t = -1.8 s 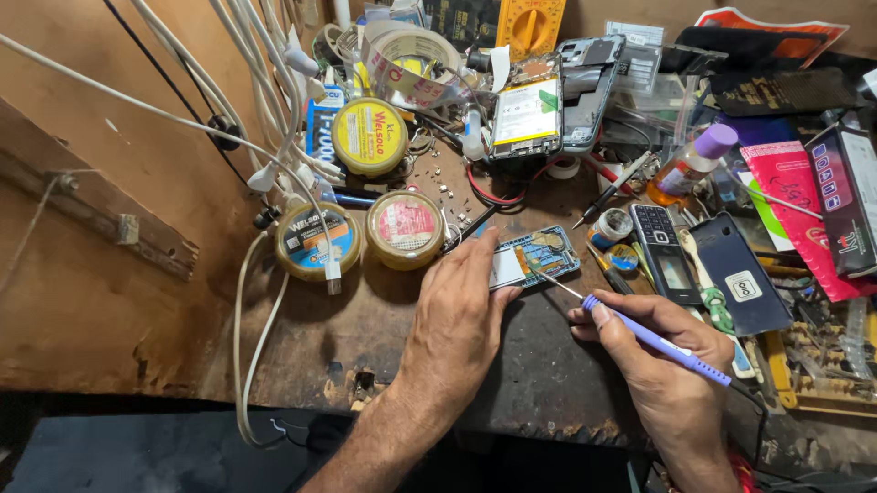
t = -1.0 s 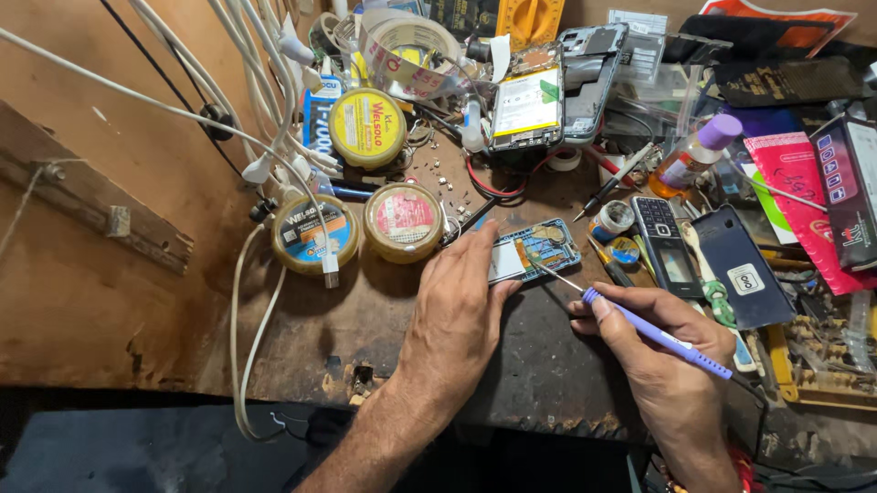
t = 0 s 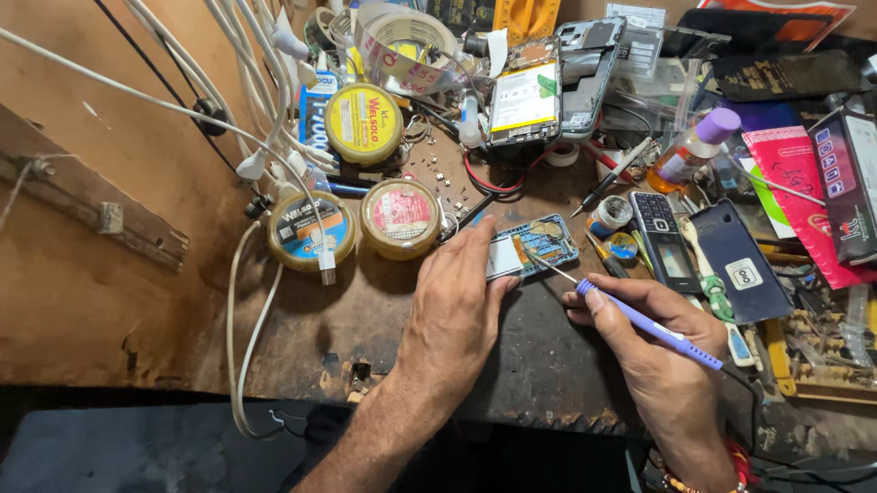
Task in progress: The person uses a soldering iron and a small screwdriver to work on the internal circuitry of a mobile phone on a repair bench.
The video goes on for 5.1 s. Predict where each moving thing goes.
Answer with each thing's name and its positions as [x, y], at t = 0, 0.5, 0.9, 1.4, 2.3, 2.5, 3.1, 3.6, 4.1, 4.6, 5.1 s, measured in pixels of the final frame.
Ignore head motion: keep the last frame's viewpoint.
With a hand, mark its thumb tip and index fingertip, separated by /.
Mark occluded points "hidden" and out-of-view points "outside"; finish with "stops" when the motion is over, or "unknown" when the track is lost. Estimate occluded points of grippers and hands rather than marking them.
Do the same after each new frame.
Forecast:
purple soldering iron: [630, 315] [631, 314] [634, 314] [629, 312] [628, 310] [632, 310] [629, 310] [629, 311] [644, 314] [650, 307] [639, 301]
left hand: [511, 281]/[489, 218] [509, 283]/[490, 221] [508, 283]/[489, 219] [509, 281]/[489, 217] [509, 281]/[490, 218] [510, 281]/[490, 217] [509, 281]/[490, 219] [509, 282]/[489, 220] [511, 277]/[495, 214] [526, 253]/[521, 209] [523, 225]/[514, 211]
right hand: [596, 298]/[588, 276] [596, 296]/[589, 276] [597, 294]/[591, 275] [592, 295]/[588, 274] [593, 294]/[586, 272] [595, 293]/[588, 271] [594, 293]/[587, 271] [595, 295]/[588, 272] [606, 290]/[602, 266] [610, 281]/[607, 266] [602, 277]/[599, 265]

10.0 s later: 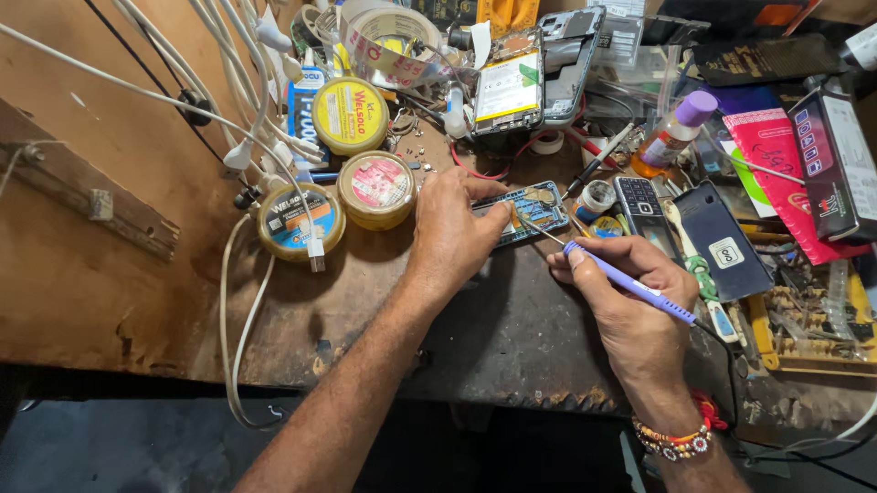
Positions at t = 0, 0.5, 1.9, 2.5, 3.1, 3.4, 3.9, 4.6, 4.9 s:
left hand: [505, 206]/[498, 192] [504, 205]/[499, 190] [502, 206]/[497, 192] [506, 221]/[500, 191] stops

